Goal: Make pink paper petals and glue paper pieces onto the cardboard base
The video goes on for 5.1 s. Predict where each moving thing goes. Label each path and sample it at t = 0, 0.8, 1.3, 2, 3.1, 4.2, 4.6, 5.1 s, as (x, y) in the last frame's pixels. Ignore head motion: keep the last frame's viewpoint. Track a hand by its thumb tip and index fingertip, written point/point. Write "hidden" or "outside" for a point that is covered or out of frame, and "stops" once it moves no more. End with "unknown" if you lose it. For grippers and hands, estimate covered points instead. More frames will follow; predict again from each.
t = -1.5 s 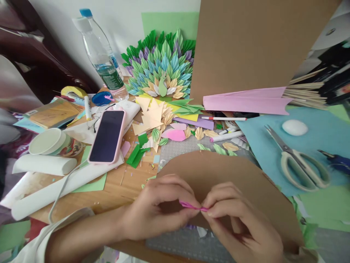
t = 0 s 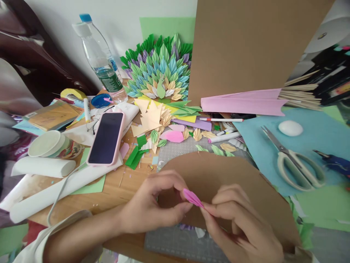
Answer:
pink pleated paper petal: (193, 198) (182, 239) (159, 198) (154, 185) (189, 225) (140, 207) (179, 196) (182, 195)
left hand: (193, 206)/(194, 203) (189, 240)/(196, 251) (127, 181)/(137, 172) (141, 183)/(148, 183) (184, 219)/(197, 224) (132, 206)/(138, 211) (172, 195)/(182, 198) (181, 196)/(188, 197)
right hand: (211, 207)/(205, 218) (208, 239)/(204, 256) (175, 207)/(177, 221) (164, 191)/(167, 204) (243, 144)/(247, 138) unknown

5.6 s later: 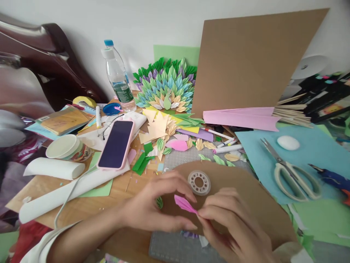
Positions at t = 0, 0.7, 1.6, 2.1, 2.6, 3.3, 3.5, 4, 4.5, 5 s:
pink pleated paper petal: (185, 205) (180, 178) (184, 203) (186, 212) (188, 211) (190, 211) (190, 210) (191, 202) (191, 200) (192, 218)
clear plastic thread spool: (199, 183) (199, 187) (215, 221) (205, 225) (213, 236) (210, 230) (209, 230) (207, 217) (207, 211) (207, 225)
left hand: (195, 230)/(197, 206) (181, 181)/(181, 184) (179, 200)/(183, 200) (182, 209)/(186, 209) (185, 207)/(187, 208) (186, 207)/(187, 205) (186, 206)/(188, 204) (188, 197)/(189, 199) (189, 197)/(187, 198) (190, 217)/(190, 214)
right hand: (205, 211)/(200, 215) (204, 181)/(206, 178) unknown

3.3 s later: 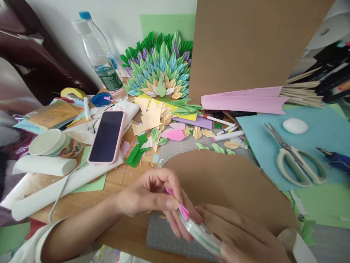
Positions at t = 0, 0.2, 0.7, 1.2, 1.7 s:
pink pleated paper petal: (181, 207) (182, 207) (183, 198) (184, 194) (183, 216)
clear plastic thread spool: (201, 233) (201, 231) (200, 215) (200, 208) (198, 227)
left hand: (177, 204)/(178, 201) (178, 202)/(179, 200) (179, 193)/(181, 194) (181, 192)/(180, 193) (181, 214)/(182, 211)

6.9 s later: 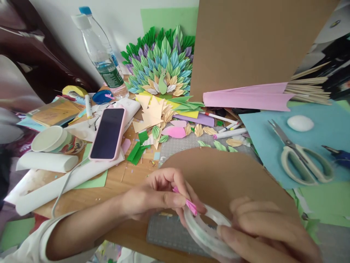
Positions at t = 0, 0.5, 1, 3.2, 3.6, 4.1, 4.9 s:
pink pleated paper petal: (189, 205) (195, 214) (177, 183) (176, 205) (177, 200) (173, 201) (182, 204)
clear plastic thread spool: (211, 232) (212, 241) (199, 211) (197, 197) (196, 215) (204, 218) (208, 220)
left hand: (185, 200)/(183, 200) (192, 210)/(190, 209) (173, 180)/(173, 185) (170, 196)/(174, 197) (172, 196)/(174, 197) (169, 195)/(171, 197) (176, 197)/(178, 200)

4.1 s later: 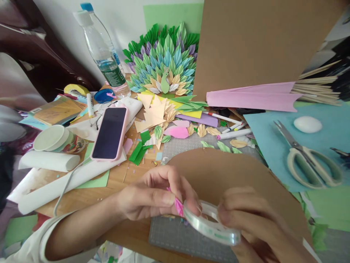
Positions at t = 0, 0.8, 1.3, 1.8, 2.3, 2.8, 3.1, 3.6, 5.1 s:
pink pleated paper petal: (178, 205) (187, 208) (186, 204) (183, 202) (180, 203) (185, 211) (180, 207) (180, 210) (181, 219)
clear plastic thread spool: (211, 224) (215, 226) (214, 232) (213, 233) (203, 230) (207, 233) (205, 236) (204, 235) (204, 239)
left hand: (174, 199)/(176, 201) (181, 201)/(183, 204) (179, 198)/(180, 202) (177, 197)/(179, 199) (173, 197)/(177, 199) (179, 204)/(180, 205) (175, 201)/(177, 203) (174, 202)/(176, 206) (176, 209)/(178, 211)
right hand: (234, 225)/(220, 220) (230, 228)/(214, 223) (229, 230)/(214, 230) (235, 233)/(211, 223) (222, 223)/(211, 225) (220, 231)/(207, 230) (225, 227)/(212, 229) (221, 228)/(210, 230) (221, 236)/(214, 235)

